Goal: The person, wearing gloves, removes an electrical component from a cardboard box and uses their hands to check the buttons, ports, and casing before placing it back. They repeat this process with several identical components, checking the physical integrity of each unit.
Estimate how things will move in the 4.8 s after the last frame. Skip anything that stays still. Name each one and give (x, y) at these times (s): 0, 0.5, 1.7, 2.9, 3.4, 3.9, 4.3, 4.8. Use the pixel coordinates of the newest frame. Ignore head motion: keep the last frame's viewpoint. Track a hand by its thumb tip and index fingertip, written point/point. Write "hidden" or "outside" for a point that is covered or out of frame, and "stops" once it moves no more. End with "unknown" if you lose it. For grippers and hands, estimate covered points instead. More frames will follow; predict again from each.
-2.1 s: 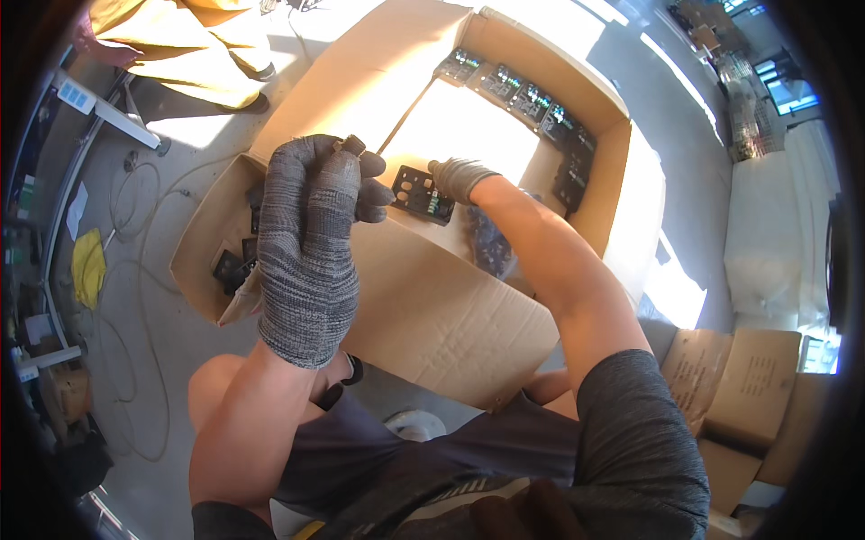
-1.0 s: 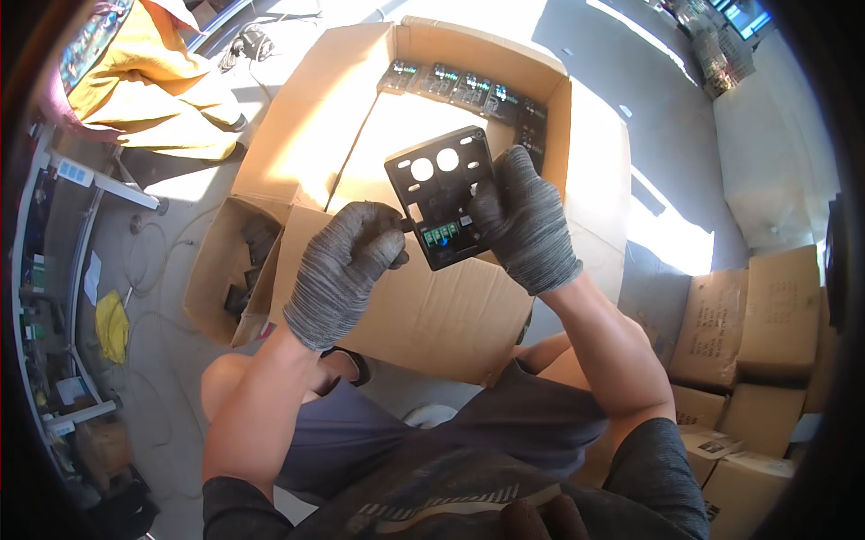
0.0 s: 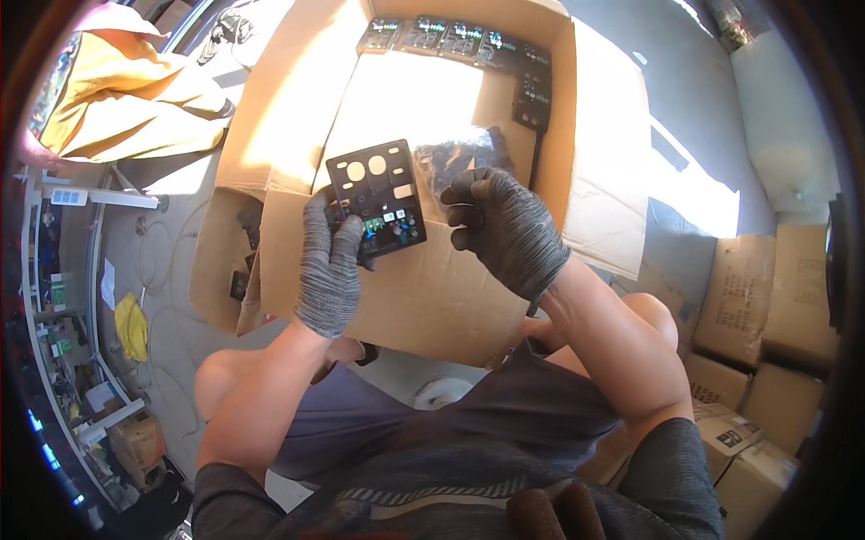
black plastic housing with circuit board: (377, 198) (366, 188) (382, 176) (409, 215) (416, 226) (415, 232) (420, 237) (428, 232)
left hand: (358, 216)/(349, 184) (342, 209)/(331, 179) (361, 226)/(336, 178) (373, 230)/(371, 191) (383, 237)/(389, 204) (378, 239)/(391, 203) (371, 235)/(384, 211) (381, 247)/(381, 231)
right hand: (467, 187)/(459, 188) (451, 222)/(420, 212) (371, 218)/(370, 211) (398, 217)/(395, 195) (411, 221)/(399, 203) (417, 234)/(403, 212) (424, 236)/(406, 210) (428, 230)/(411, 209)

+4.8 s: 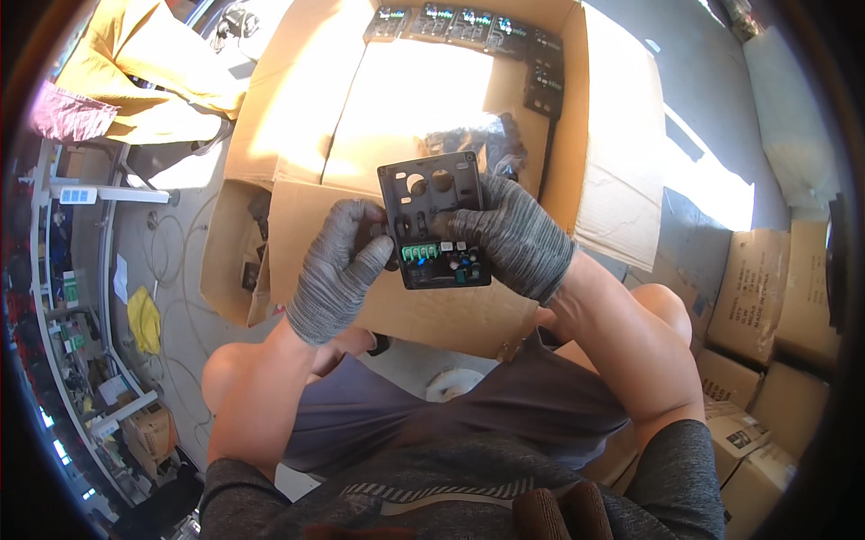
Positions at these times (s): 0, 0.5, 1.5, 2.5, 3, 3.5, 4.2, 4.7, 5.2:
black plastic housing with circuit board: (435, 220) (438, 217) (445, 219) (452, 216) (449, 212) (456, 214) (457, 214) (454, 225) (410, 196)
small black cable gland: (381, 229) (384, 225) hidden (403, 230) (403, 229) (403, 229) (393, 236) (388, 278) (387, 260)
left hand: (388, 236)/(388, 219) (384, 232)/(383, 214) (392, 226)/(398, 217) (403, 242)/(398, 222) (408, 242)/(407, 222) (397, 234)/(398, 215) (408, 254)/(390, 206) (388, 219)/(411, 221) (396, 213)/(408, 210)
right hand: (435, 218)/(418, 197) (438, 213)/(422, 189) (430, 225)/(422, 199) (424, 229)/(445, 179) (421, 223)/(446, 170) (429, 224)/(449, 167) (428, 227)/(441, 191) (428, 231)/(437, 202) (435, 197)/(435, 153)

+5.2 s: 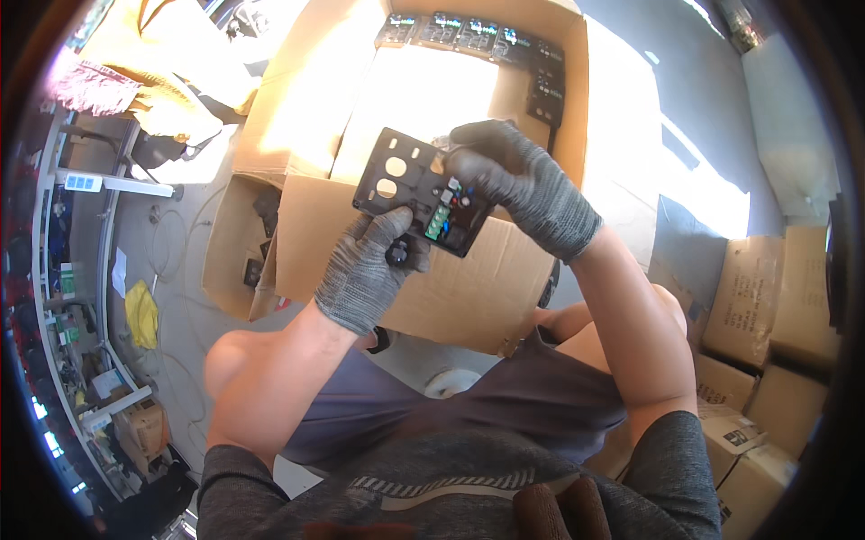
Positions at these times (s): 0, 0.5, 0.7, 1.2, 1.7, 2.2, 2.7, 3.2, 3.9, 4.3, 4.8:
black plastic housing with circuit board: (424, 192) (357, 98) (350, 86) (343, 64) (328, 55) (321, 54) (330, 67) (344, 70) (323, 71) stops
small black cable gland: (399, 252) (378, 167) (380, 153) (393, 111) (389, 103) (392, 106) (390, 125) (403, 123) (379, 116) stops
left hand: (409, 207)/(421, 206) (359, 125)/(374, 119) (356, 112)/(371, 103) (356, 90)/(383, 76) (336, 86)/(386, 63) (330, 91)/(365, 58) (333, 100)/(364, 75) (349, 91)/(374, 73) (332, 101)/(378, 83) stops
right hand: (450, 191)/(449, 152) (372, 184)/(390, 152) (383, 171)/(396, 149) (386, 128)/(404, 104) (378, 127)/(399, 89) (382, 126)/(391, 92) (386, 125)/(375, 131) (381, 124)/(388, 104) (363, 133)/(389, 91) (362, 140)/(377, 124) (380, 117)/(396, 99)

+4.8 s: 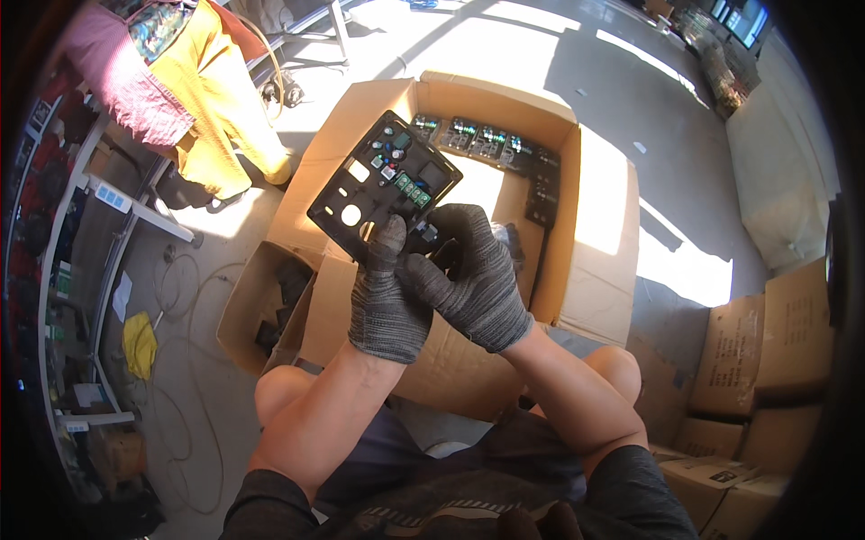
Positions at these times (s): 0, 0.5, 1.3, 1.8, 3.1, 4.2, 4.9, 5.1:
black plastic housing with circuit board: (384, 186) (397, 193) (410, 219) (428, 234) (355, 273) hidden hidden hidden
small black cable gland: (426, 232) (433, 237) (452, 241) (468, 260) (385, 306) hidden hidden hidden
left hand: (391, 218)/(420, 201) (408, 228)/(425, 194) (418, 247)/(409, 206) (436, 260)/(420, 208) (355, 291)/(356, 272) (310, 220)/(310, 202) (343, 242)/(348, 225) (354, 244)/(356, 229)
right hand: (429, 233)/(437, 218) (440, 238)/(424, 224) (450, 251)/(462, 229) (467, 259)/(469, 265) (389, 311)/(394, 300) (531, 282)/(527, 281) (524, 250)/(525, 242) (523, 218)/(535, 206)

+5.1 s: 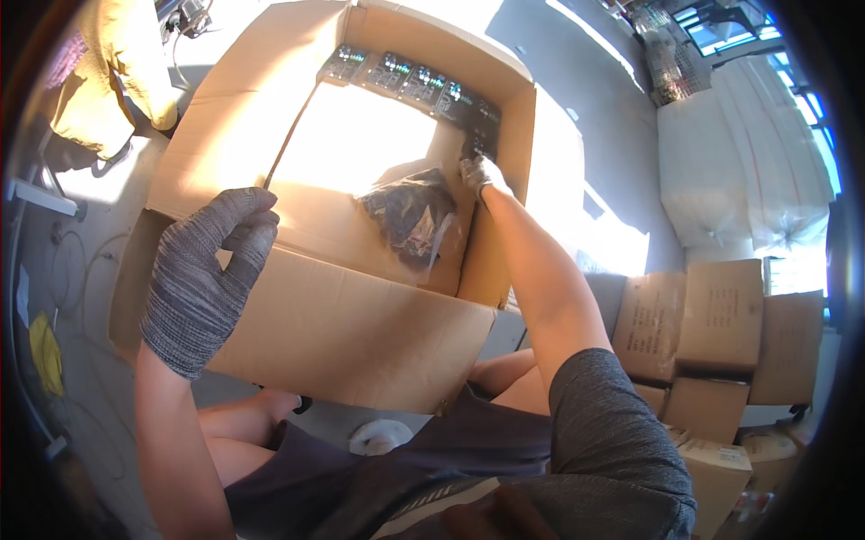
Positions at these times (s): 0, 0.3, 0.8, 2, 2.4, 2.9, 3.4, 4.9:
black plastic housing with circuit board: (478, 148) (483, 154) (415, 238) (476, 259) (476, 259) (476, 259) (476, 259) (395, 247)
small black cable gland: hidden hidden hidden (399, 283) (405, 288) (396, 288) (398, 283) (578, 213)
left hand: (267, 223)/(269, 199) (293, 227)/(296, 203) (339, 252)/(338, 229) (391, 298)/(405, 263) (400, 296)/(395, 266) (385, 298)/(397, 265) (380, 292)/(397, 258) (382, 239)/(360, 200)
right hand: (455, 174)/(468, 162) (465, 168)/(472, 170) (412, 256)/(422, 253) (444, 297)/(391, 243) (459, 313)/(395, 234) (456, 286)/(382, 235) (441, 308)/(379, 260) (593, 216)/(565, 224)

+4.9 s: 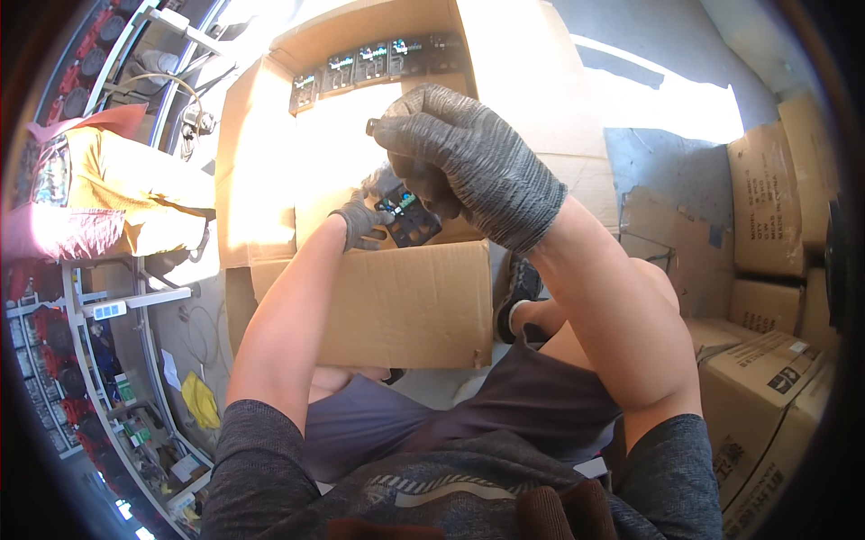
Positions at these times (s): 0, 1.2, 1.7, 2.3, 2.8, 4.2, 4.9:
black plastic housing with circuit board: (408, 215) (271, 279) (283, 310) (295, 310) (289, 269) (287, 284) (289, 286)
small black cable gland: (373, 127) (341, 256) hidden hidden (364, 215) hidden hidden
left hand: (394, 214)/(371, 188) (241, 251)/(276, 204) (256, 268)/(311, 218) (274, 289)/(328, 245) (283, 253)/(298, 221) (294, 268)/(283, 244) (293, 276)/(293, 240)
right hand: (378, 119)/(389, 141) (330, 272)/(354, 262) (329, 309)/(336, 289) (343, 306)/(338, 273) (369, 212)/(352, 201) (313, 249)/(324, 243) (322, 254)/(332, 245)

